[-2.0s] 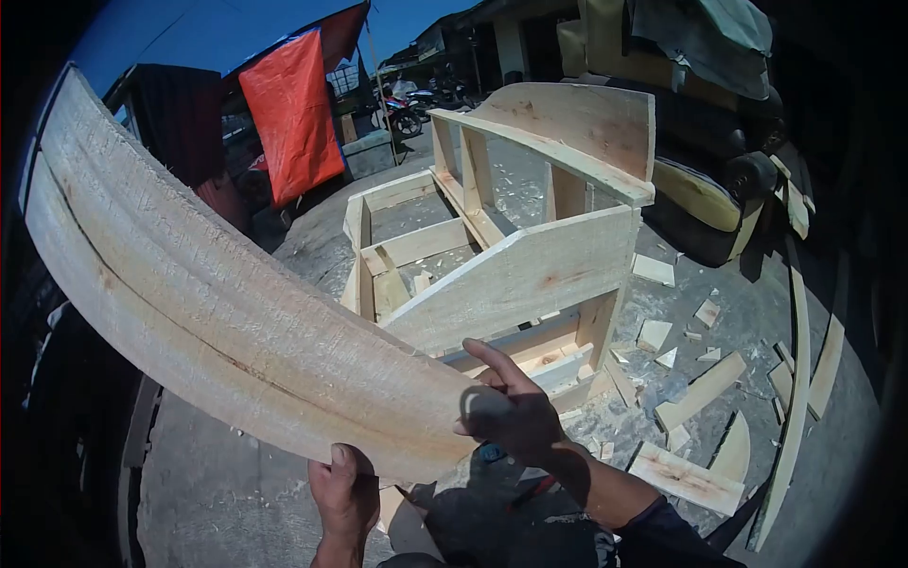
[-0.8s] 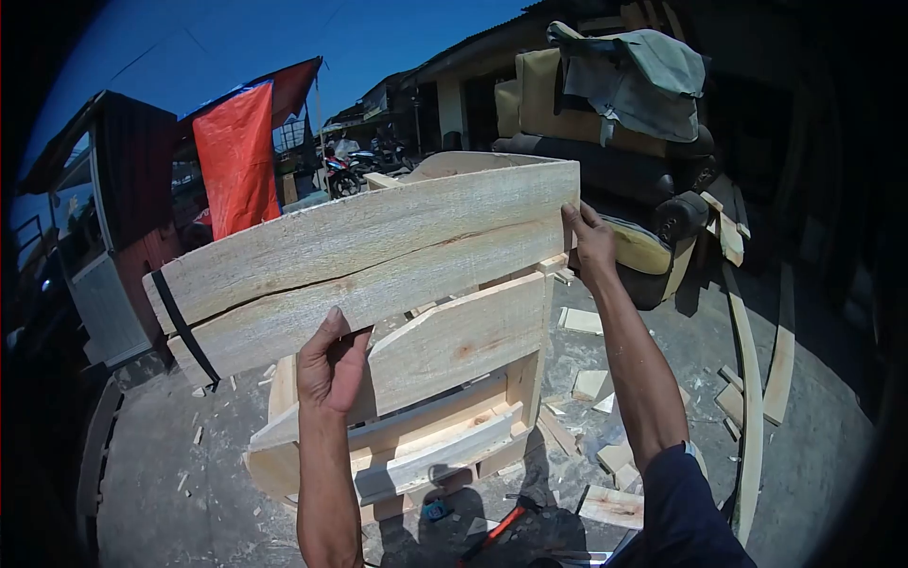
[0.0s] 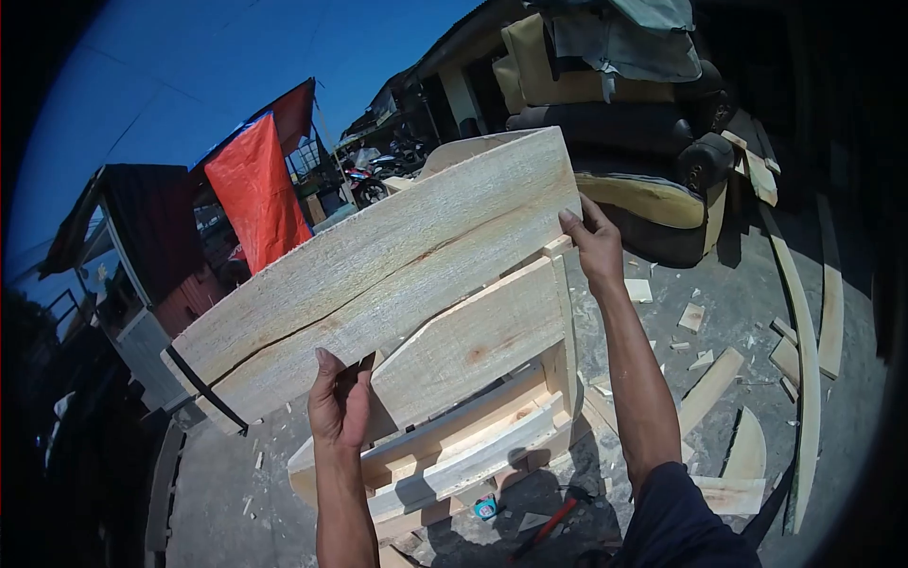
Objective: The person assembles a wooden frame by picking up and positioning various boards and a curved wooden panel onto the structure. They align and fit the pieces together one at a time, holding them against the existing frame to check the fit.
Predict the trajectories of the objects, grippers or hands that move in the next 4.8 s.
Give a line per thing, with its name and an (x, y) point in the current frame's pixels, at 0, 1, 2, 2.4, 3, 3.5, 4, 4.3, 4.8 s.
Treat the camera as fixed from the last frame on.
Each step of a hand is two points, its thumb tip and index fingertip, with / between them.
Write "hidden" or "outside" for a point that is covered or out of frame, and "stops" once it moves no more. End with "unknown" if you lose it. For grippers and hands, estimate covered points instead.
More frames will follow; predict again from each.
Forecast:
long cracked plank with black band: (383, 277) (297, 238) (571, 176) (563, 193) (535, 196) stops
left hand: (315, 351)/(329, 336) (197, 281)/(215, 246) (427, 205)/(388, 154) (432, 286)/(435, 287) (430, 309)/(427, 316) (429, 307)/(419, 324) (428, 305)/(417, 322) (430, 305)/(421, 318) (424, 306)/(423, 306)
right hand: (561, 209)/(572, 191) (534, 217)/(551, 219) (613, 197)/(607, 215) (613, 202)/(607, 217) (599, 194)/(596, 212) (599, 198)/(597, 213) (596, 201)/(590, 211) (596, 207)/(589, 220) (597, 209)/(591, 222)

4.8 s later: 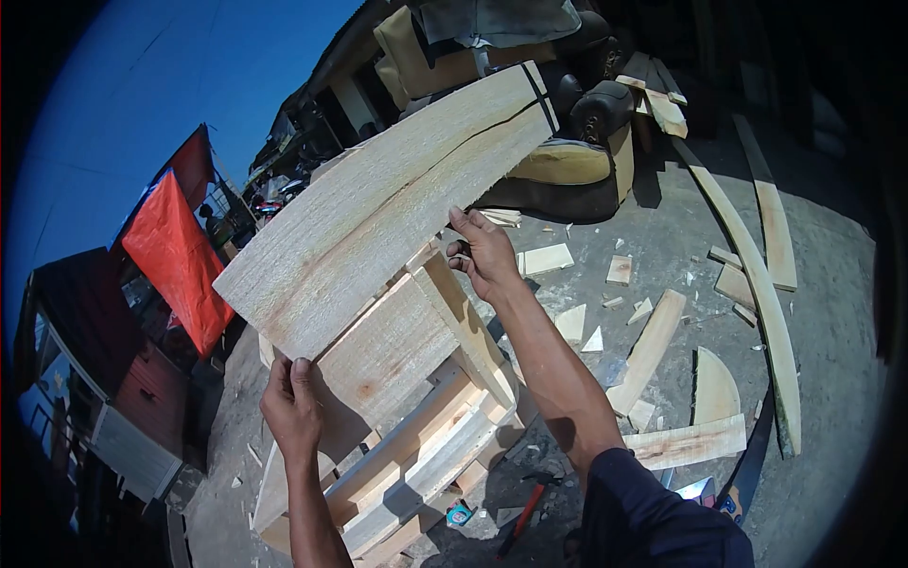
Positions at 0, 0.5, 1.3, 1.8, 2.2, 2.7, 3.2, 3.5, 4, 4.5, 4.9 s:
long cracked plank with black band: (386, 210) (381, 220) (256, 309) (232, 366) (266, 397) (278, 474) (276, 475) (273, 479) (183, 492) (172, 432) (176, 406)
left hand: (298, 357)/(302, 355) (304, 368)/(313, 373) (247, 451)/(260, 451) (176, 492)/(177, 475) (183, 537)/(181, 524) (238, 510)/(241, 503) (244, 507)/(251, 495) (241, 505)/(247, 495) (86, 487)/(89, 476) (72, 411)/(56, 396) (183, 477)/(174, 451)
right hand: (454, 204)/(454, 218) (458, 196)/(454, 204) (285, 266)/(296, 250) (273, 347)/(303, 355) (414, 292)/(421, 302) (549, 367)/(553, 374) (502, 413)/(506, 411) (502, 423)/(505, 421) (283, 469)/(271, 435) (79, 308)/(67, 269) (121, 217)/(126, 167)

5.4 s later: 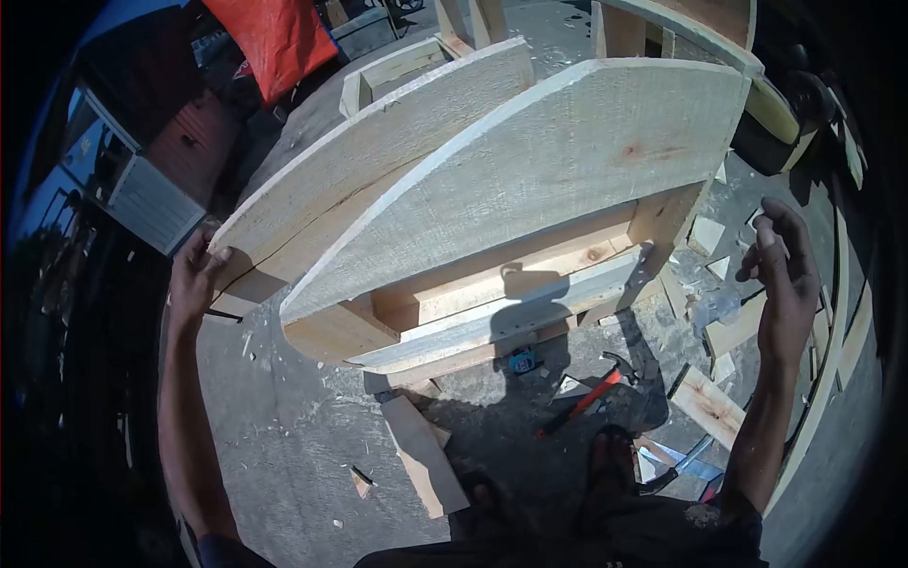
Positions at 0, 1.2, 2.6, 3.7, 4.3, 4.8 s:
long cracked plank with black band: (362, 170) (355, 191) (353, 197) (367, 198) (374, 194) (355, 203)
short reddish-grained wooden board: (709, 408) (709, 408) (638, 296) (549, 274) (542, 269) (549, 265)
left hand: (229, 247)/(223, 238) (347, 205)/(345, 199) (348, 213)/(342, 205) (349, 221)/(340, 207) stops
right hand: (761, 227)/(761, 205) (639, 246)/(638, 236) (617, 279)/(637, 225) (518, 323)/(468, 282) (509, 307)/(473, 269) (505, 303)/(475, 266)

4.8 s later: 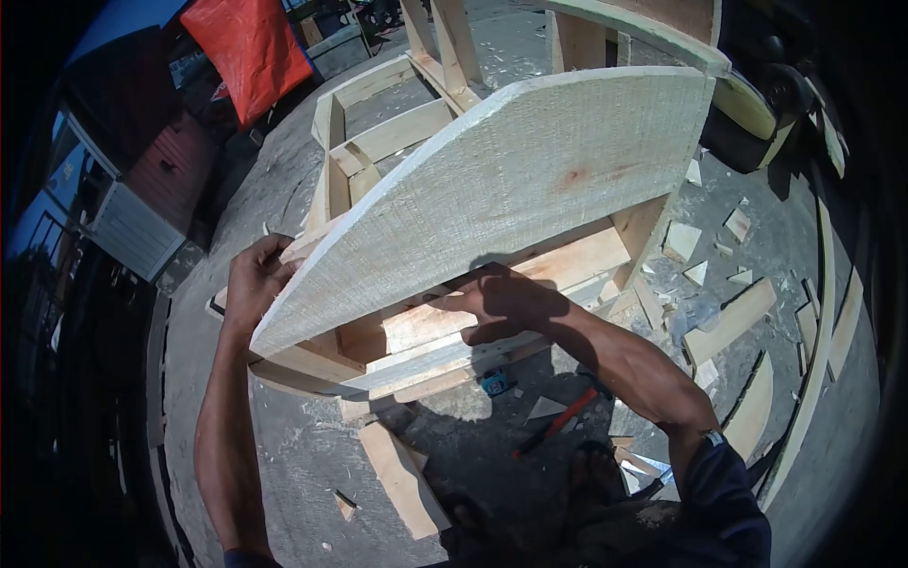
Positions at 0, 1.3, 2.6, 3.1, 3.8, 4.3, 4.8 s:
long cracked plank with black band: (309, 241) (396, 129) (287, 281) (323, 269) stops
short reddish-grained wooden board: (511, 290) (506, 290) (483, 298) stops
left hand: (306, 259)/(298, 249) (317, 263)/(321, 252) (253, 312)/(245, 275) (278, 345)/(265, 334) stops
right hand: (465, 332)/(432, 297) (614, 276)/(594, 254) (587, 180)/(587, 164) (595, 176)/(594, 161) (594, 185)/(595, 169) stops

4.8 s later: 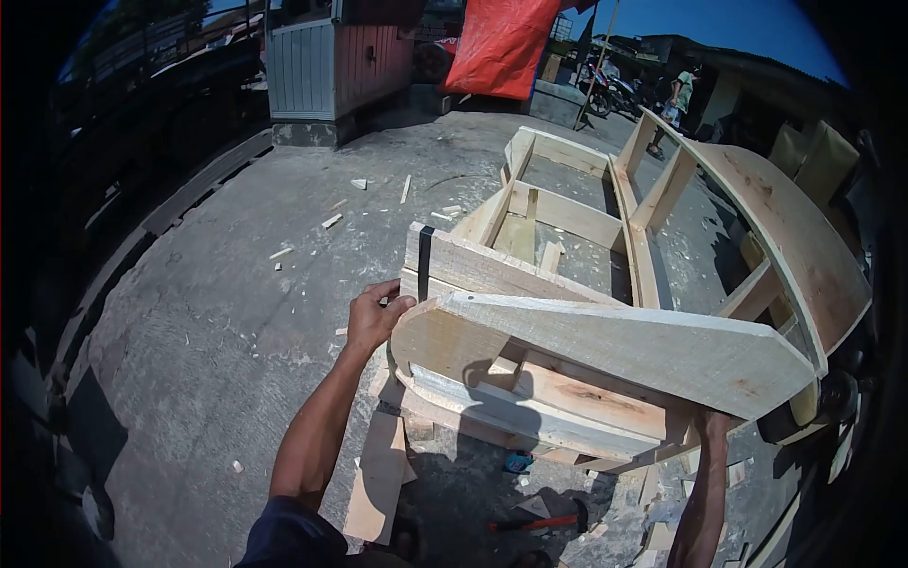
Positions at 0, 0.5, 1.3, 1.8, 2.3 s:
long cracked plank with black band: (511, 277) (511, 276) (529, 290) (525, 289) (521, 286)

